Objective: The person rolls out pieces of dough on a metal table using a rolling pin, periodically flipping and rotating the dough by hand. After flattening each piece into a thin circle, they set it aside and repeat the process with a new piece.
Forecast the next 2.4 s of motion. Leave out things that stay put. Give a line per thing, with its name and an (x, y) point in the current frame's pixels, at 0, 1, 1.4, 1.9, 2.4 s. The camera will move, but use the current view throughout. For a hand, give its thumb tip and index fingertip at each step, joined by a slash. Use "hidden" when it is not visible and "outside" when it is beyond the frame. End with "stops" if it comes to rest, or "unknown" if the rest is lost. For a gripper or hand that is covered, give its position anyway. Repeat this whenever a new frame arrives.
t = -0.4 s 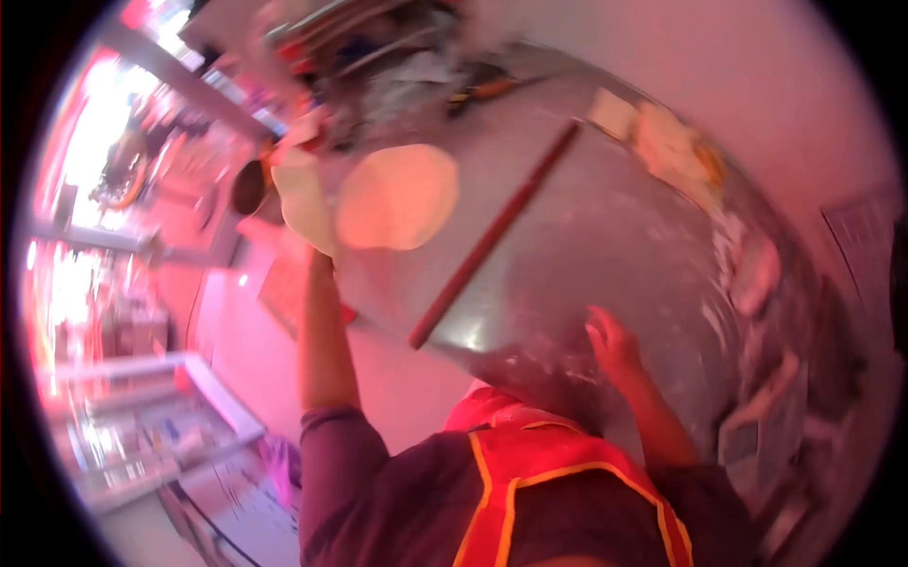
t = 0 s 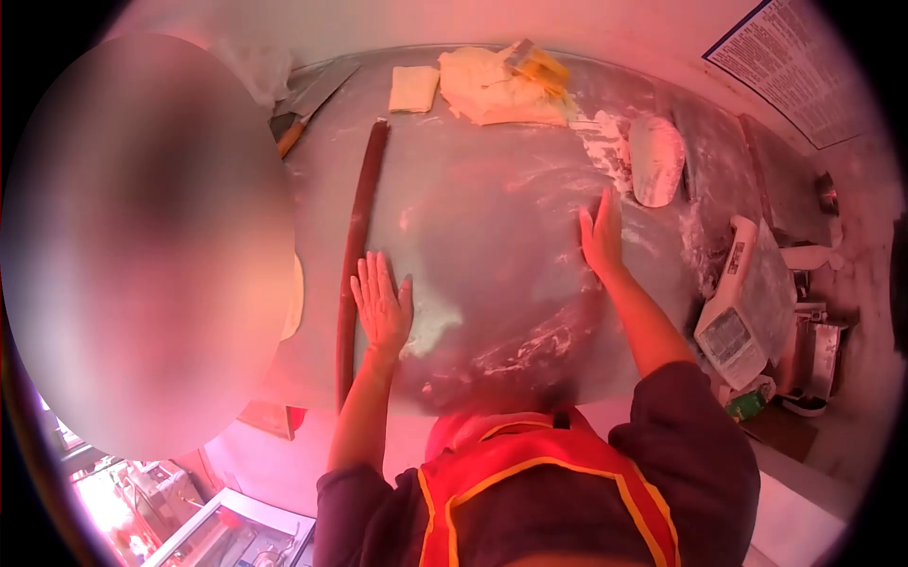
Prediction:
thin round dough sheet: (214, 327) (248, 294) stops
small rectangular dough piece: (413, 88) (413, 88) (407, 84) (500, 282) hidden
left hand: (403, 283)/(377, 256) (411, 279)/(387, 254) (410, 280)/(384, 257) (411, 285)/(385, 260) (417, 405)/(378, 387)
right hand: (581, 212)/(606, 188) (423, 114)/(427, 105) (407, 88)/(413, 93) (525, 267)/(519, 243) (479, 300)/(458, 281)

